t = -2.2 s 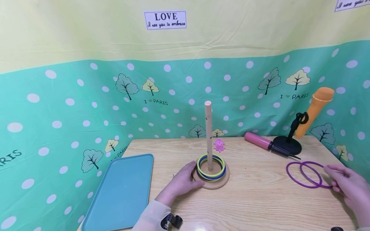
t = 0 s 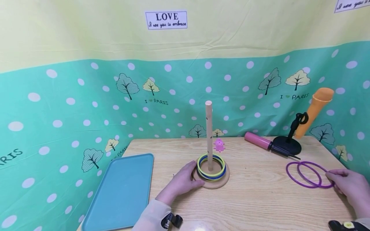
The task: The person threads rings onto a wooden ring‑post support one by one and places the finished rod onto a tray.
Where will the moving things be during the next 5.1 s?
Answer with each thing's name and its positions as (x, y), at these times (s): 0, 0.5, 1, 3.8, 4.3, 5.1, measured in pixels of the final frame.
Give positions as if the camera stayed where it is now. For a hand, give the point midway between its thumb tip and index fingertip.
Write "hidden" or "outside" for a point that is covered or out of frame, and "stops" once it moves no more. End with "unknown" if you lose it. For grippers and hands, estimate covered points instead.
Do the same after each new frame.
purple plastic ring: (316, 175) (316, 176) (318, 178) (310, 164) (305, 156) (285, 143)
right hand: (333, 176) (333, 178) (333, 177) (323, 160) (316, 150) (296, 135)

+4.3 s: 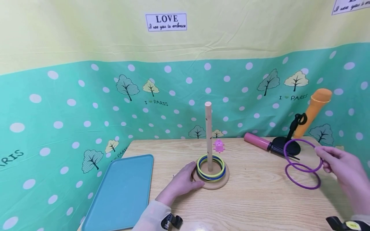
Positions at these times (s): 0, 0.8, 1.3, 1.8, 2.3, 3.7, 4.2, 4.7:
purple plastic ring: (304, 156) (284, 143) (269, 134) (254, 125) (240, 120) (211, 115) (209, 121) (209, 126)
right hand: (315, 150) (295, 136) (279, 126) (263, 116) (249, 110) (221, 105) (219, 111) (220, 118)

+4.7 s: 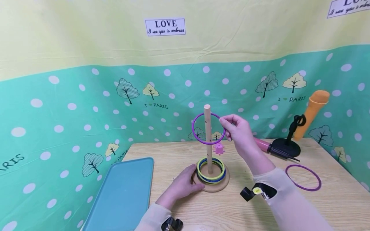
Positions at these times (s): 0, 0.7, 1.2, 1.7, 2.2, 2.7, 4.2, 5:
purple plastic ring: (209, 128) (209, 138) (209, 147) (210, 153) (212, 158) (212, 163) (212, 167) (212, 167)
right hand: (219, 120) (218, 130) (218, 139) (219, 145) (219, 150) (219, 155) (218, 159) (220, 157)

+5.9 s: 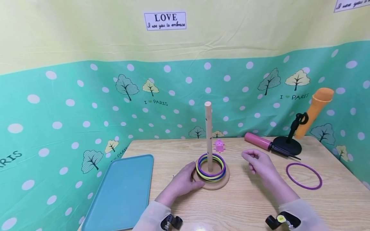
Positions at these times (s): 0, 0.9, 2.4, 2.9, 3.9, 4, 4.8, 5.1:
right hand: (242, 154) (275, 158) (311, 164) (315, 168) (318, 170) (317, 171) (315, 175) (315, 176)

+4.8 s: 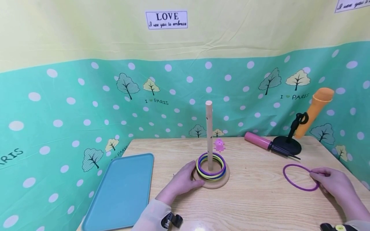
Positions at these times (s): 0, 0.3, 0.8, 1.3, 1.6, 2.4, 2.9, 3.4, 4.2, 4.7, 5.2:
purple plastic ring: (301, 177) (304, 180) (305, 180) (303, 178) (302, 178) (297, 173) (293, 165) (285, 157) (268, 144) (258, 139) (247, 131)
right hand: (314, 174) (315, 175) (316, 173) (315, 171) (314, 169) (309, 163) (302, 156) (293, 147) (278, 134) (267, 127) (256, 118)

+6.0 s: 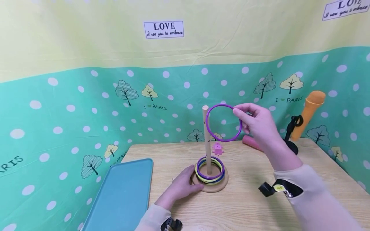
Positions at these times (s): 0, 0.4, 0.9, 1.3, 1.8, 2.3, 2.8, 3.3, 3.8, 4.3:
purple plastic ring: (224, 123) (216, 119) (210, 120) (209, 125) (209, 137) (209, 150) (210, 162) (210, 166) stops
right hand: (232, 110) (224, 107) (219, 109) (219, 115) (217, 127) (216, 140) (215, 152) (216, 156) stops

